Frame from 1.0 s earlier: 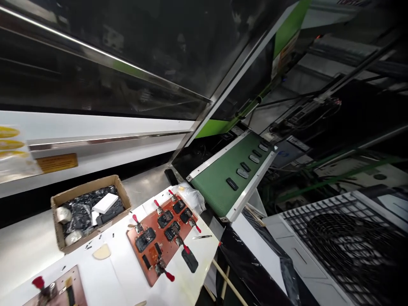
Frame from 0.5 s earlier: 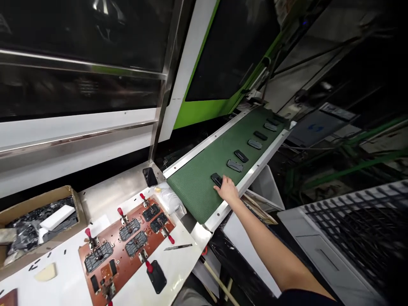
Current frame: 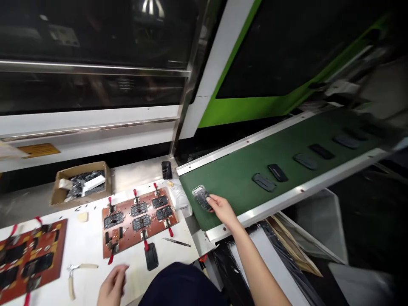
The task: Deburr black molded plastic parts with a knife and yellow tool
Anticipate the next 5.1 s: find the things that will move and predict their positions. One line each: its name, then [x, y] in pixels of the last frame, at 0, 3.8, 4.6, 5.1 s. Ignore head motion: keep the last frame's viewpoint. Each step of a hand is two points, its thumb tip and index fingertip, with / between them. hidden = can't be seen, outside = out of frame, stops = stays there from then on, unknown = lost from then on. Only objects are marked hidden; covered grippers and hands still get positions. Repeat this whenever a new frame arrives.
black molded plastic part: [203, 198] [114, 233] stops
left hand: [134, 253]/[137, 258] [102, 301]/[95, 296] [133, 240]/[130, 239] [159, 212]/[156, 208]

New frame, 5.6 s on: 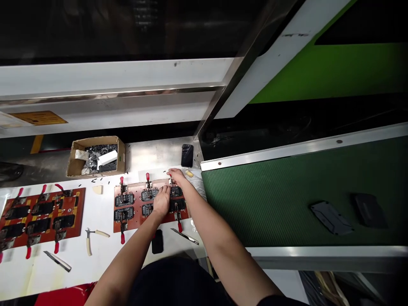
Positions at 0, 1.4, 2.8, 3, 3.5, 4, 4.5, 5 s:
black molded plastic part: [175, 192] [142, 295] [51, 285] [57, 291] [113, 292] [142, 293] [138, 283] [136, 286]
cutters with pale yellow handles: [91, 236] [91, 236] [88, 241] [74, 266] outside [152, 304] [149, 294] [149, 288]
left hand: [173, 195]/[172, 188] [145, 292]/[148, 293] [46, 297]/[59, 281] outside/[66, 284] outside/[121, 289] outside/[147, 294] [139, 298]/[147, 281] outside/[146, 287]
right hand: [167, 169]/[168, 169] [165, 251]/[167, 247] [81, 253]/[89, 238] [73, 280]/[69, 264] outside/[118, 291] outside/[145, 290] outside/[142, 281] outside/[147, 279]

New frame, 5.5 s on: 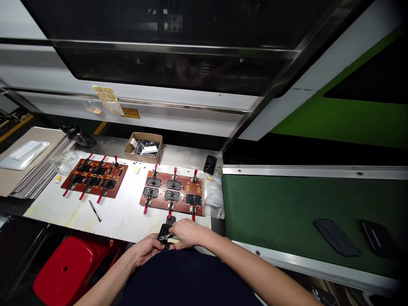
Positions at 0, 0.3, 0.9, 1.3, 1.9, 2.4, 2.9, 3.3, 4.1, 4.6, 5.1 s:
black molded plastic part: [164, 235] [166, 233] [164, 235] [161, 231] [155, 232] [165, 241] [168, 240] [169, 239] [160, 226] stops
black molded plastic part: [171, 220] [171, 220] [171, 220] [171, 220] [171, 220] [171, 220] [170, 224] [154, 232] [155, 243] hidden hidden
cutters with pale yellow handles: [172, 240] [174, 239] [181, 228] [185, 235] stops
left hand: [166, 249]/[169, 241] [167, 249]/[171, 239] [167, 234]/[170, 238] [164, 247]/[170, 235] [158, 241]/[162, 237] [167, 246]/[167, 247] [174, 230]/[169, 223] [155, 240]/[152, 237] [153, 247]/[154, 250] [157, 236]/[154, 232] [157, 239]/[154, 235]
right hand: [173, 250]/[175, 237] [179, 248]/[180, 237] [179, 232]/[183, 232] [182, 241]/[187, 233] [182, 236]/[185, 228] [167, 235]/[169, 236] unknown

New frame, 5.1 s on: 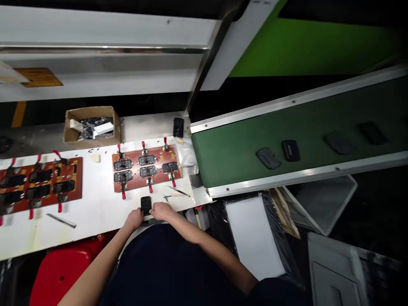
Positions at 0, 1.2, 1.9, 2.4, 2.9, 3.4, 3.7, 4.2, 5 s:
black molded plastic part: hidden [67, 300] outside [10, 261] [31, 204] [60, 164] [65, 164] [68, 167] [68, 167]
black molded plastic part: [41, 176] [41, 176] [41, 176] [41, 176] [41, 176] [41, 176] [41, 176] [41, 176] [41, 166]
left hand: [146, 214]/[143, 212] outside/[92, 299] outside [1, 287]/[23, 277] [18, 204]/[34, 211] [54, 167]/[58, 161] [56, 167]/[59, 161] [58, 168]/[61, 163] [32, 172]/[35, 167]
right hand: [151, 208]/[154, 206] [89, 287]/[70, 270] outside [3, 248]/[13, 238] [29, 202]/[41, 206] [65, 163]/[73, 164] [60, 155]/[73, 157] [66, 152]/[73, 150] [13, 153]/[21, 152]

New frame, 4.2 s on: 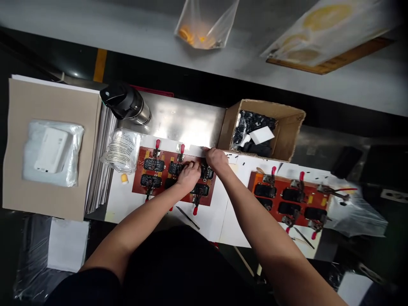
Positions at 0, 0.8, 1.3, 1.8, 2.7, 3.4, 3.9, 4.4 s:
black molded plastic part: [176, 169] [181, 165] [169, 210] [171, 241] [153, 256] [171, 268] [171, 271] [165, 267]
metal deburring knife: [188, 218] [188, 218] [188, 218] [188, 218] [180, 213] [169, 278] [165, 273] [169, 265]
left hand: [201, 176]/[202, 169] [179, 175]/[179, 167] [173, 231]/[173, 220] [178, 266]/[178, 248] [165, 284]/[171, 264] outside/[194, 291] outside/[194, 293] outside/[185, 286]
right hand: [203, 153]/[208, 152] [181, 157]/[182, 153] [171, 217]/[170, 220] [183, 259]/[191, 272] [179, 230]/[183, 223] outside outside outside

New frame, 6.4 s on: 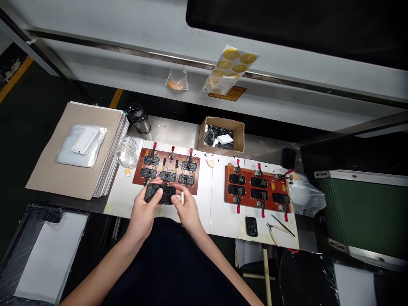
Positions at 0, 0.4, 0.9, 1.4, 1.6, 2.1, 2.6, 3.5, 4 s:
black molded plastic part: [160, 194] [161, 205] [159, 199] [158, 200] [158, 199] [158, 197] [157, 199] [166, 216] [178, 239]
metal deburring knife: [182, 198] [175, 195] [157, 208] [159, 204] [157, 206] [160, 199] [177, 187] [203, 215] [191, 222]
left hand: [161, 188]/[162, 181] [171, 207]/[176, 202] [165, 198]/[169, 184] [160, 202]/[167, 185] [161, 202]/[168, 185] [161, 197]/[167, 185] [162, 198]/[167, 186] [166, 210]/[167, 206] [180, 242]/[179, 236]
right hand: [175, 191]/[175, 187] [170, 196]/[169, 197] [159, 209]/[160, 217] [160, 205]/[162, 215] [158, 206]/[160, 215] [162, 201]/[164, 211] [176, 189]/[177, 202] [195, 210]/[196, 211] [191, 227]/[180, 234]

